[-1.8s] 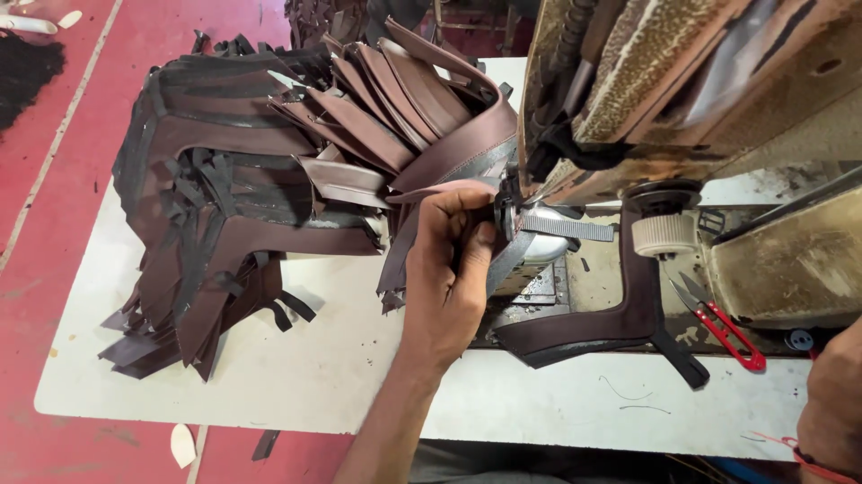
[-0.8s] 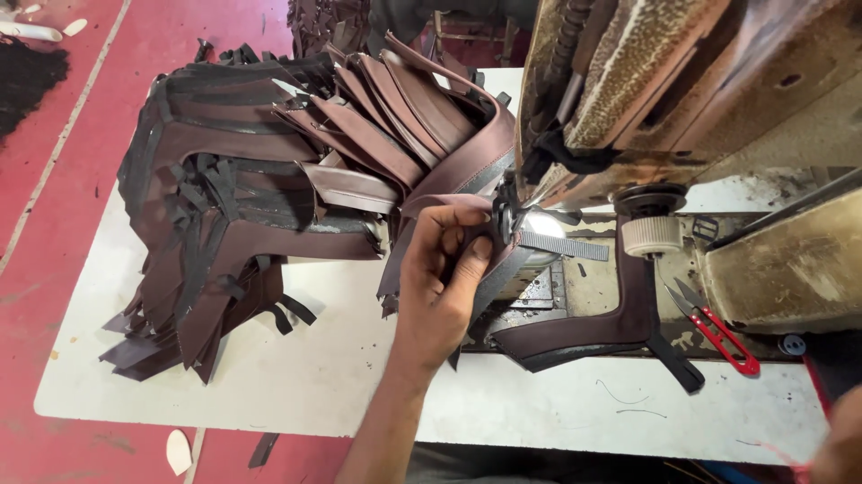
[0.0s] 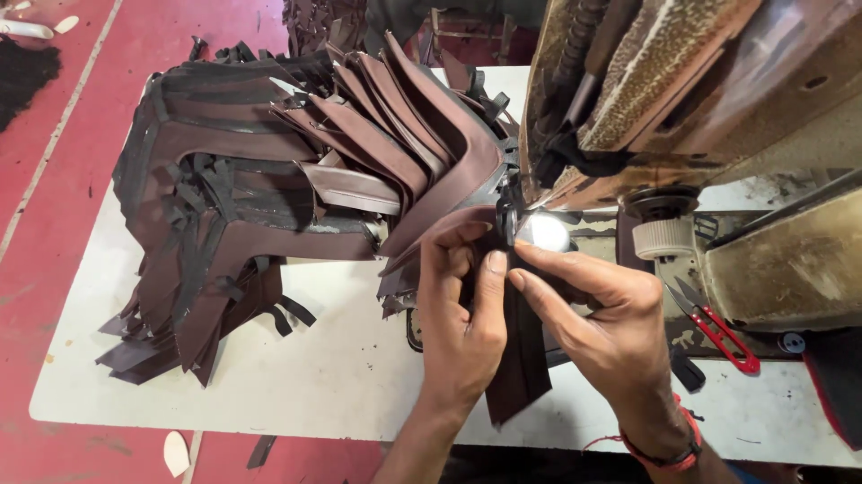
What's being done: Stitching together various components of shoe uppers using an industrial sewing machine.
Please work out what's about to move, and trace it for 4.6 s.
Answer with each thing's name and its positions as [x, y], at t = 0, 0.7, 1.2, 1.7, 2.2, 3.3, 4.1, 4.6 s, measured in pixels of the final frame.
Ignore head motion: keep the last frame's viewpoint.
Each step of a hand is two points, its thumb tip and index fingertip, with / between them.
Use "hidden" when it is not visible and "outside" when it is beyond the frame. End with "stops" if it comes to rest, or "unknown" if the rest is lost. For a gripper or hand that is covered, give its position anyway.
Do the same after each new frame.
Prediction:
brown L-shaped shoe upper piece: [488, 222] [485, 198] [486, 197] [484, 189] [485, 184] [455, 167] stops
brown L-shaped shoe upper piece: [629, 242] [629, 242] [624, 325] [631, 395] [535, 343] [509, 350] [500, 325] [500, 285]
left hand: [494, 255]/[480, 220] [499, 344]/[467, 299] [498, 314]/[473, 276] [488, 292]/[470, 258] [475, 281]/[473, 241] [492, 293]/[458, 239] [501, 344]/[488, 302] [496, 309]/[485, 272]
right hand: [522, 278]/[525, 240] [529, 277]/[530, 240] [610, 263]/[649, 247] [612, 305]/[647, 269] [502, 353]/[525, 294] [515, 284]/[520, 244] [519, 278]/[518, 244] [512, 334]/[526, 269]

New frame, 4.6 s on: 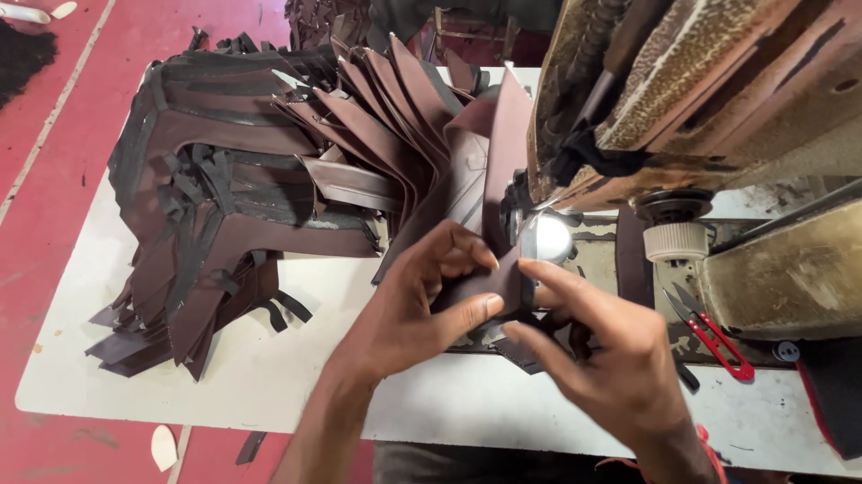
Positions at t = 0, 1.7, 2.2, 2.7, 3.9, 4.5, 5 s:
brown L-shaped shoe upper piece: [504, 282] [504, 195] [515, 222] [517, 230] [516, 196] [515, 181] [507, 180]
brown L-shaped shoe upper piece: [634, 276] [634, 276] [634, 276] [634, 276] [634, 276] [634, 276] [629, 336]
left hand: [498, 307]/[488, 269] [495, 224]/[490, 200] [499, 247]/[492, 229] [503, 244]/[495, 229] [508, 326]/[483, 290] [498, 321]/[480, 291] [492, 298]/[480, 272]

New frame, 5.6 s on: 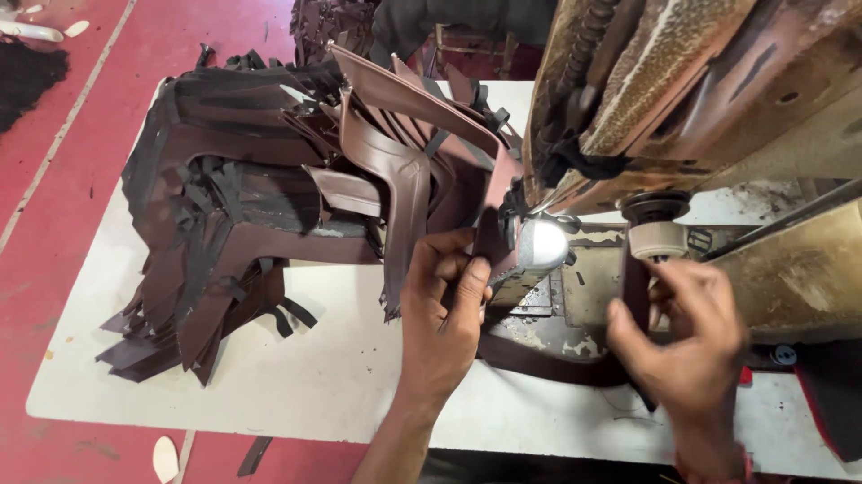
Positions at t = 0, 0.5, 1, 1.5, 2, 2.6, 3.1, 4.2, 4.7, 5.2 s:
brown L-shaped shoe upper piece: [502, 164] [476, 162] stops
brown L-shaped shoe upper piece: [622, 363] [525, 355] [521, 361] [509, 356] [503, 340] [500, 287] [501, 262] [493, 210] [507, 229] [510, 237]
left hand: [483, 263]/[475, 242] [486, 279]/[481, 256] [489, 255]/[486, 240] [509, 347]/[478, 283] [501, 354]/[484, 311] [494, 301]/[481, 269] [489, 261]/[484, 230] [489, 235]/[484, 214] [500, 247]/[494, 232] [501, 253]/[492, 244]
right hand: [621, 301]/[661, 269] [500, 362]/[511, 298] [521, 299]/[524, 249] [521, 289]/[518, 254] [521, 289]/[518, 256] [517, 303]/[520, 258] [521, 307]/[517, 272] unknown

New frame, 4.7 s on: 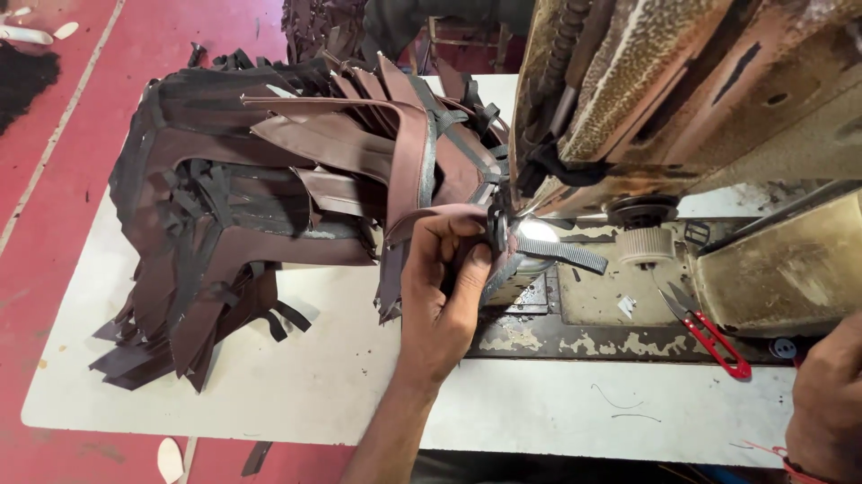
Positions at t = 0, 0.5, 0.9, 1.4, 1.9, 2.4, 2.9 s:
brown L-shaped shoe upper piece: [490, 234] [494, 241] [489, 237] [477, 234] [474, 211] [477, 199] [479, 187]
left hand: [485, 251]/[478, 236] [487, 256]/[477, 247] [482, 248]/[472, 235] [476, 286]/[464, 266] [487, 343]/[461, 309] [480, 323]/[464, 297] [479, 280]/[465, 262]

